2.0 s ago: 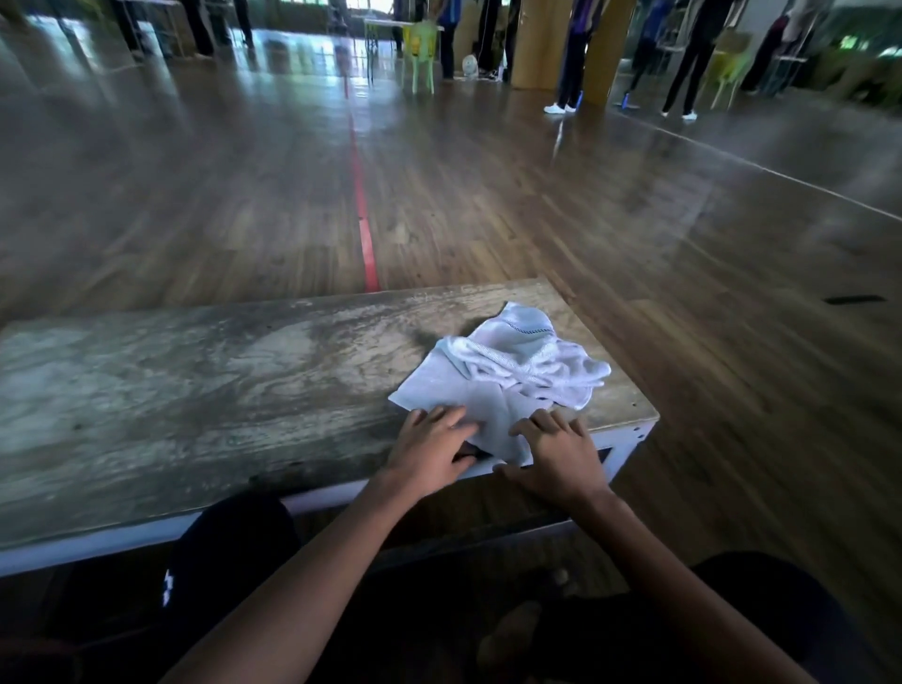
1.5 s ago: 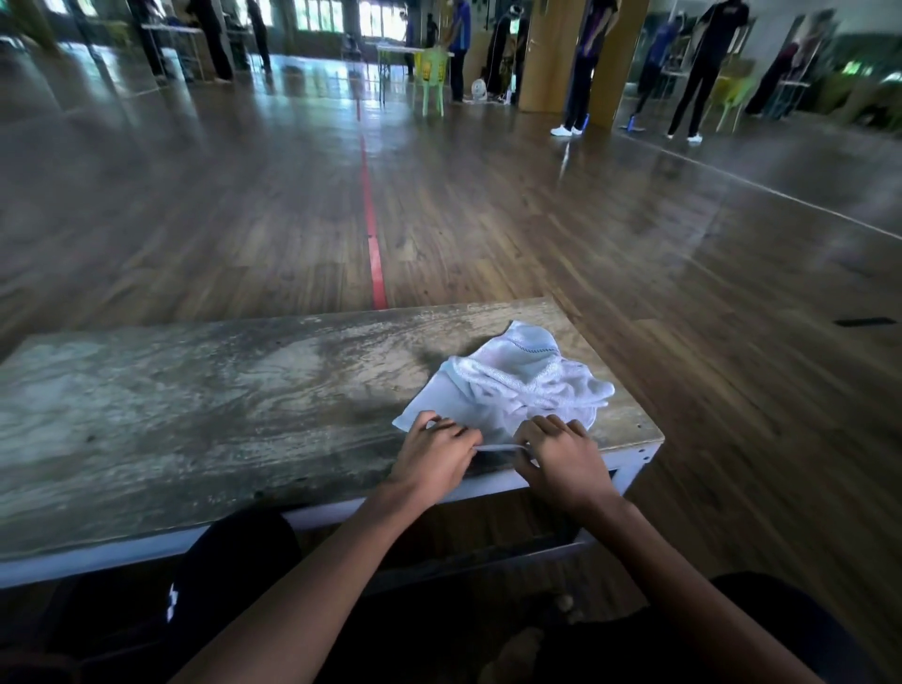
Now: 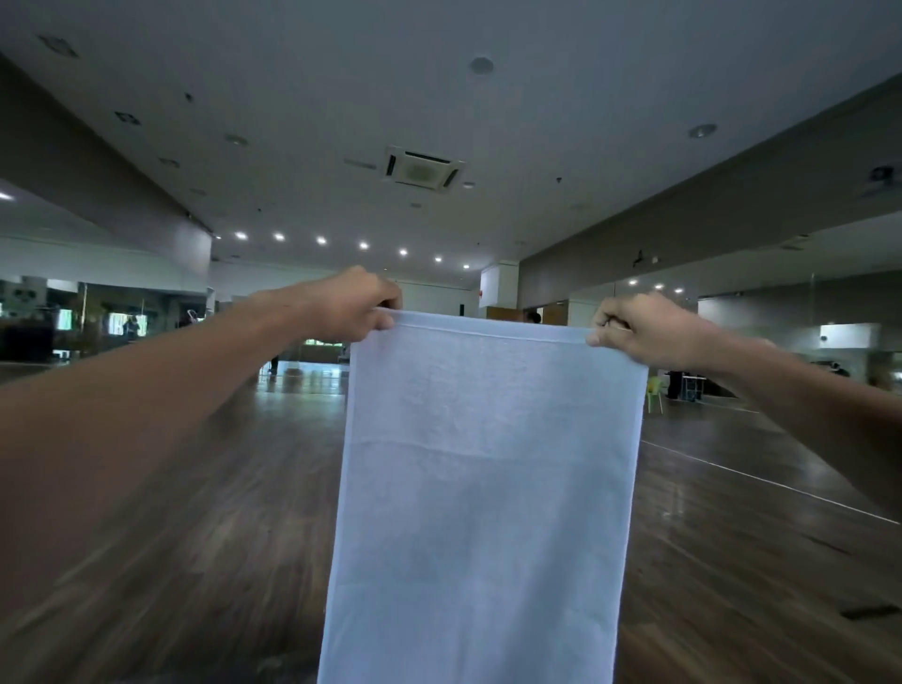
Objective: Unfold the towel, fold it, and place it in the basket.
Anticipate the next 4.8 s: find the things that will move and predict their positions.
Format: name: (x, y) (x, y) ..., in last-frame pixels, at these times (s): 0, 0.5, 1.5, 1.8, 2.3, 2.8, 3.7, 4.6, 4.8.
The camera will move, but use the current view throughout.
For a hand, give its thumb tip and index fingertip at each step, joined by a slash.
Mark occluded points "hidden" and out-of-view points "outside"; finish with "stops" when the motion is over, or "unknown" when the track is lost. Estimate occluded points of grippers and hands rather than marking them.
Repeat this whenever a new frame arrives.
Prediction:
white towel with checkered stripe: (486, 529) (464, 523) (348, 493) (327, 559) outside outside outside outside outside
left hand: (388, 319)/(386, 320) (341, 307)/(343, 311) (171, 193)/(175, 196) (184, 322)/(184, 324) (213, 447)/(211, 451) outside outside outside outside
right hand: (589, 334)/(602, 341) (600, 317)/(597, 327) (508, 239)/(496, 243) (458, 336)/(449, 340) (422, 436)/(415, 441) outside outside outside outside

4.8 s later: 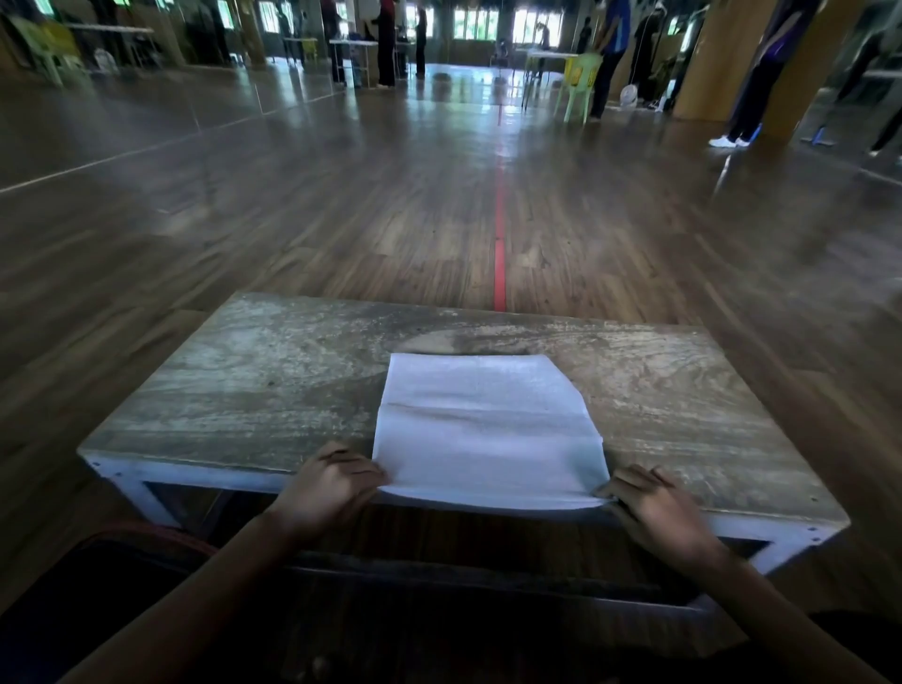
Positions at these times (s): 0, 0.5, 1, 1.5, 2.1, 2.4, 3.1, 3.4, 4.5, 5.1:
white towel with checkered stripe: (488, 430) (510, 344) (555, 221) (546, 291) (516, 310) (489, 429) (496, 410) (494, 405) (491, 397) (498, 350)
left hand: (383, 475)/(385, 479) (363, 234)/(360, 241) (368, 24)/(357, 50) (373, 130)/(390, 146) (372, 277)/(384, 280) (368, 469)/(375, 470) (399, 367)/(403, 368) (401, 360)/(400, 374) (403, 348)/(405, 350) (408, 346)/(407, 345)
right hand: (608, 501)/(602, 499) (681, 264)/(671, 260) (808, 59)/(794, 62) (781, 149)/(757, 159) (683, 295)/(669, 289) (627, 483)/(620, 478) (600, 389)/(591, 385) (581, 374)/(574, 370) (578, 363)/(573, 353) (603, 376)/(600, 367)

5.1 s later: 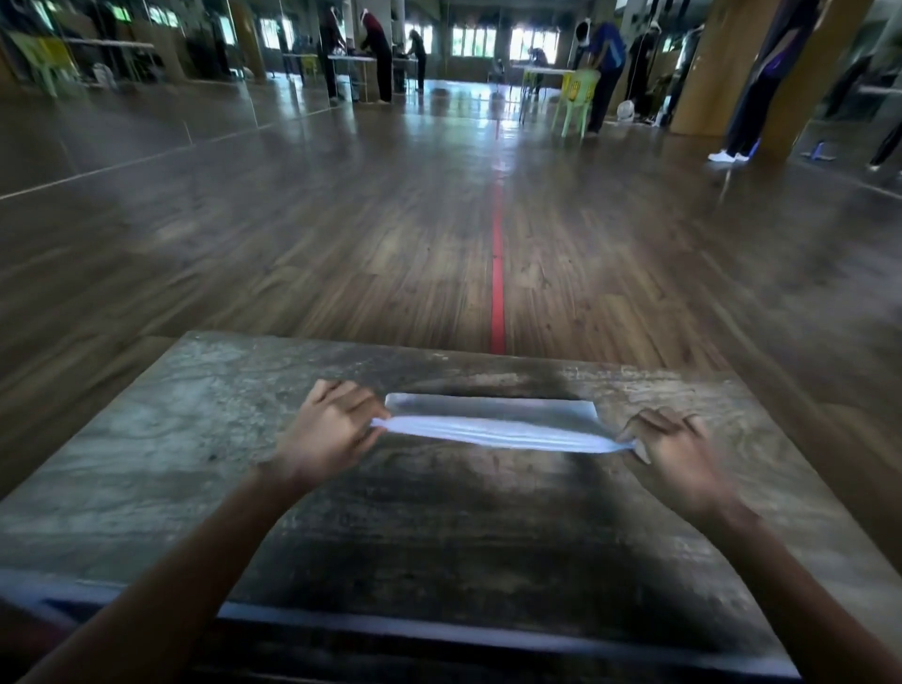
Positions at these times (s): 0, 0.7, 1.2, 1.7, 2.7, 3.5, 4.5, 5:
white towel with checkered stripe: (496, 424) (505, 525) (505, 526) (505, 536) (505, 531) (508, 536) (464, 538) (479, 538)
left hand: (382, 422)/(382, 418) (360, 583)/(362, 564) (485, 588)/(488, 558) (468, 616)/(473, 570) (407, 565)/(391, 528) (372, 549)/(355, 538) (332, 550)/(317, 575) (406, 504)/(392, 488)
right hand: (629, 456)/(625, 446) (657, 614)/(653, 595) (539, 590)/(532, 551) (552, 631)/(541, 568) (590, 573)/(615, 533) (520, 518)/(519, 485) (373, 446)/(373, 440) (452, 393)/(464, 404)

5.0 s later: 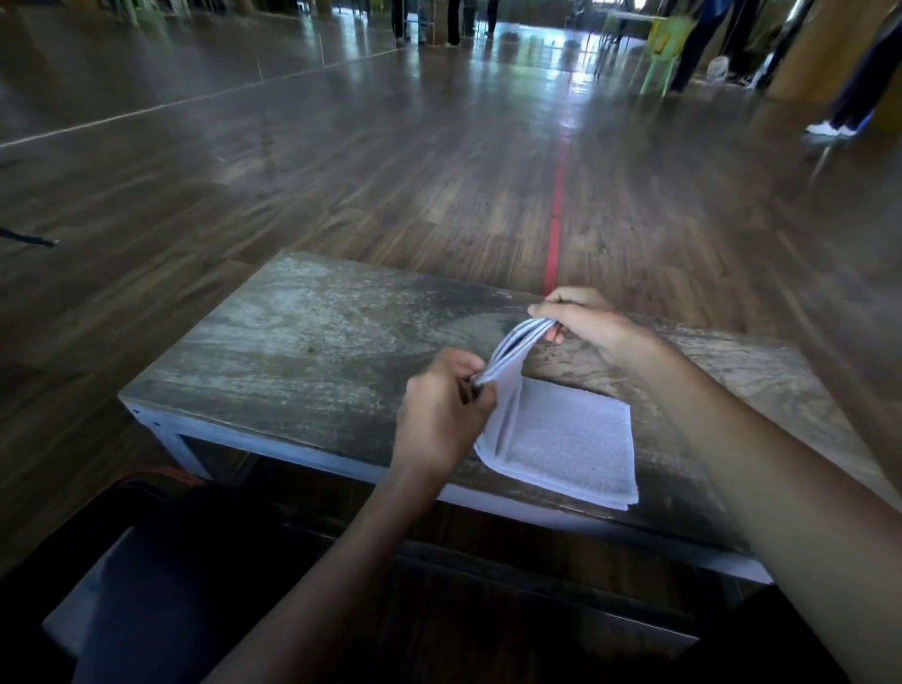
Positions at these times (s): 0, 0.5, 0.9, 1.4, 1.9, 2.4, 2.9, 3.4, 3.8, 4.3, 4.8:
white towel with checkered stripe: (543, 423) (572, 428) (576, 433) (582, 438) (571, 439) (572, 444) (589, 453) (588, 454) (590, 454) (590, 455) (580, 442)
left hand: (489, 383)/(480, 368) (618, 465)/(622, 452) (629, 484)/(630, 475) (605, 431)/(593, 413) (571, 447)/(552, 405) (541, 409)/(531, 381) (543, 398)/(543, 384) (536, 390)/(539, 391) (539, 390)/(542, 388) (539, 382)/(544, 385) (566, 433)/(540, 399)
right hand: (528, 308)/(537, 320) (623, 384)/(629, 377) (621, 395)/(628, 391) (624, 388)/(629, 388) (598, 437)/(606, 400) (599, 423)/(618, 384) (619, 397)/(612, 381) (608, 396)/(610, 396) (616, 395)/(612, 398) (608, 402)/(616, 397) (590, 426)/(606, 389)

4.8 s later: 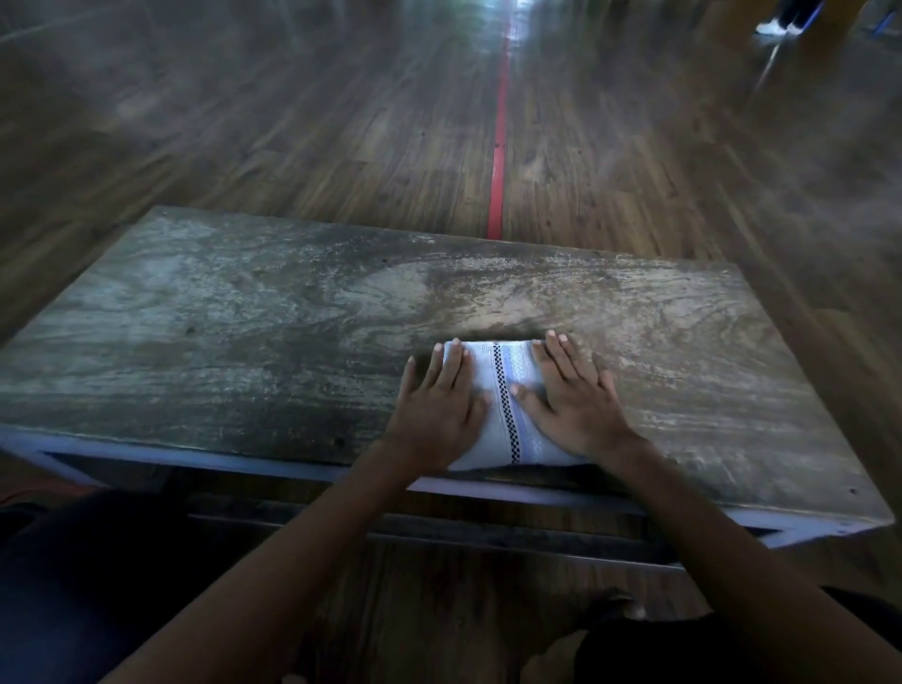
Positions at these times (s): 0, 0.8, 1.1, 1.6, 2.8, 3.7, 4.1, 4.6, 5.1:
left hand: (488, 397)/(464, 357) (487, 464)/(486, 454) (483, 453)/(481, 454) (479, 420)/(447, 372) (537, 392)/(527, 349) (509, 383)/(495, 355) (486, 401)/(463, 359) (456, 402)/(440, 355) (459, 387)/(413, 360)
right hand: (514, 385)/(535, 338) (480, 377)/(481, 333) (482, 374)/(481, 334) (578, 388)/(583, 378) (567, 431)/(576, 421) (580, 389)/(607, 409) (516, 385)/(530, 340) (562, 375)/(582, 353) (559, 376)/(578, 388)

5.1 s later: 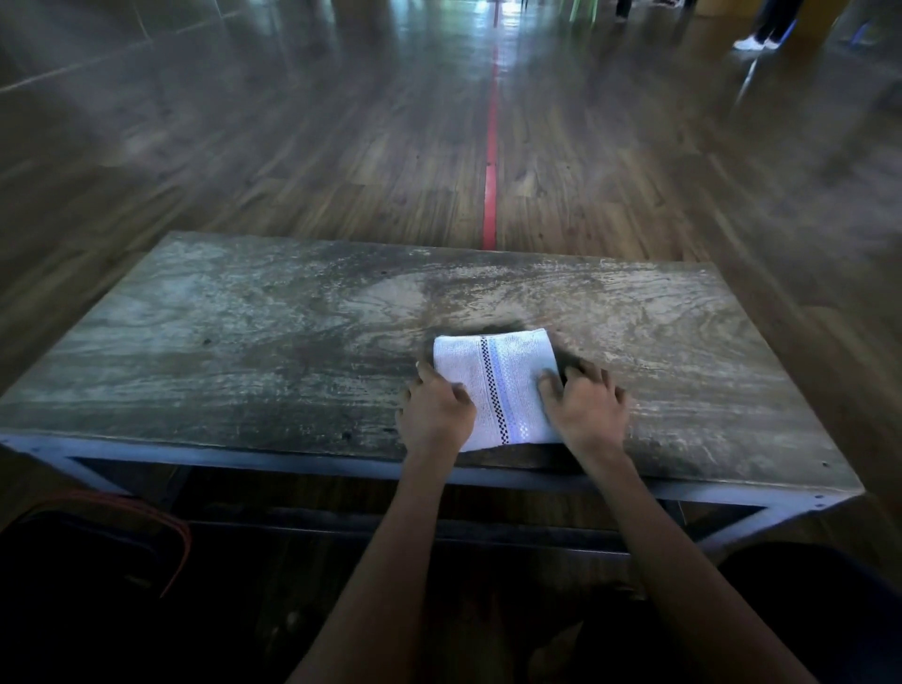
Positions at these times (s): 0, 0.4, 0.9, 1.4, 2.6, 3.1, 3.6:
white towel with checkered stripe: (498, 389) (498, 402) (510, 402) (336, 321) outside (31, 628) (29, 633)
left hand: (455, 383)/(413, 361) (453, 389)/(415, 361) (450, 386)/(443, 344) (238, 307)/(225, 253) outside outside outside
right hand: (547, 370)/(566, 382) (532, 376)/(547, 396) (574, 382)/(556, 367) (421, 288)/(394, 253) outside (70, 568)/(40, 573) (58, 579)/(47, 565)

